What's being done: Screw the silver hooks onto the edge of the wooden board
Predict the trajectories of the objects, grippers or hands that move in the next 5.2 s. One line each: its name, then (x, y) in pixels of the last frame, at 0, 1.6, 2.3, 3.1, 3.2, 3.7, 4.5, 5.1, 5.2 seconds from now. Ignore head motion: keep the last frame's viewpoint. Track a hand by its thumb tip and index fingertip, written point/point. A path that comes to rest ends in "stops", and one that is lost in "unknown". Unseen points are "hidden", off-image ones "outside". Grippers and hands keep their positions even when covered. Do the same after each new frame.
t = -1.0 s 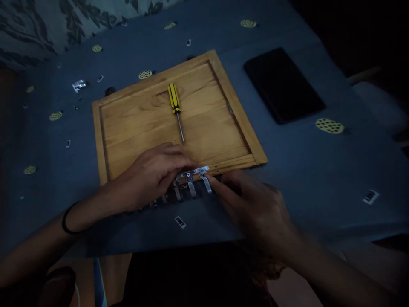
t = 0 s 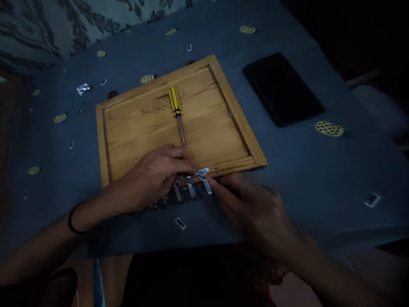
right hand: (220, 189)/(208, 184) (225, 193)/(207, 185) (224, 191)/(208, 179) (223, 187)/(208, 179) (223, 188)/(208, 178) (221, 188)/(207, 179) (219, 188)/(199, 177) stops

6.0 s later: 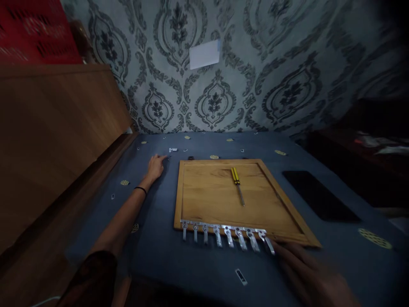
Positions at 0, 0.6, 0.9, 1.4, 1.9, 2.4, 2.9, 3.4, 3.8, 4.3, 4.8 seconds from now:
left hand: (169, 160)/(166, 156) (167, 162)/(165, 157) (166, 162)/(163, 157) (172, 163)/(171, 164) (265, 227)/(257, 229) (264, 229)/(256, 231) (264, 231)/(256, 231) (263, 230)/(254, 230) (263, 229)/(252, 230) (258, 226)/(251, 228) (268, 229)/(254, 228)

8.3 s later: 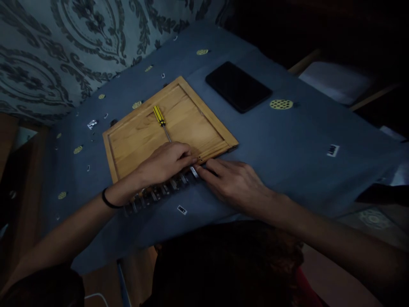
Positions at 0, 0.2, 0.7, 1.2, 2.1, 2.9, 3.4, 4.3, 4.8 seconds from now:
yellow and black screwdriver: (162, 124) (162, 124) (162, 124) (162, 124) (162, 124) (176, 107) (188, 92) (188, 125) (185, 129)
left hand: (196, 159)/(185, 166) (192, 153)/(178, 162) (201, 189)/(187, 166) (199, 182)/(188, 166) (199, 177)/(189, 170) (203, 181)/(190, 169) stops

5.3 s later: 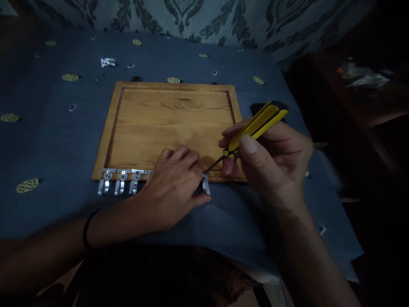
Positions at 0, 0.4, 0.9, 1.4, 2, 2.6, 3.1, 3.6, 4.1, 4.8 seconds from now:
yellow and black screwdriver: (242, 142) (241, 145) (253, 139) (242, 143) (237, 147) (245, 147) (249, 141) (244, 146) (239, 155) (269, 145)
right hand: (238, 137)/(227, 133) (228, 148)/(227, 142) (251, 133)/(245, 129) (236, 137)/(232, 134) (218, 157)/(226, 143) (241, 148)/(242, 136) (242, 135)/(242, 132) (228, 146)/(237, 142) (220, 162)/(229, 151) (245, 142)/(253, 142)

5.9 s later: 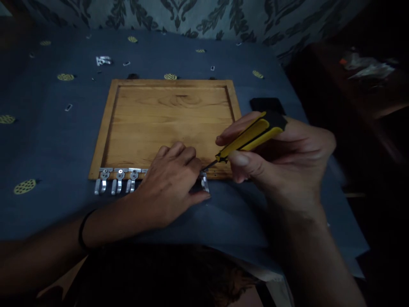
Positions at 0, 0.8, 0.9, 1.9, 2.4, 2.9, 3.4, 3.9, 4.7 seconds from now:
yellow and black screwdriver: (238, 146) (247, 137) (243, 139) (238, 125) (212, 128) stops
right hand: (217, 154)/(230, 141) (230, 133)/(243, 136) (225, 136)/(240, 137) (230, 112)/(230, 104) (214, 135)/(209, 130) (215, 186)/(208, 171) (212, 184)/(202, 172) (213, 185)/(203, 176) (213, 187)/(204, 180)

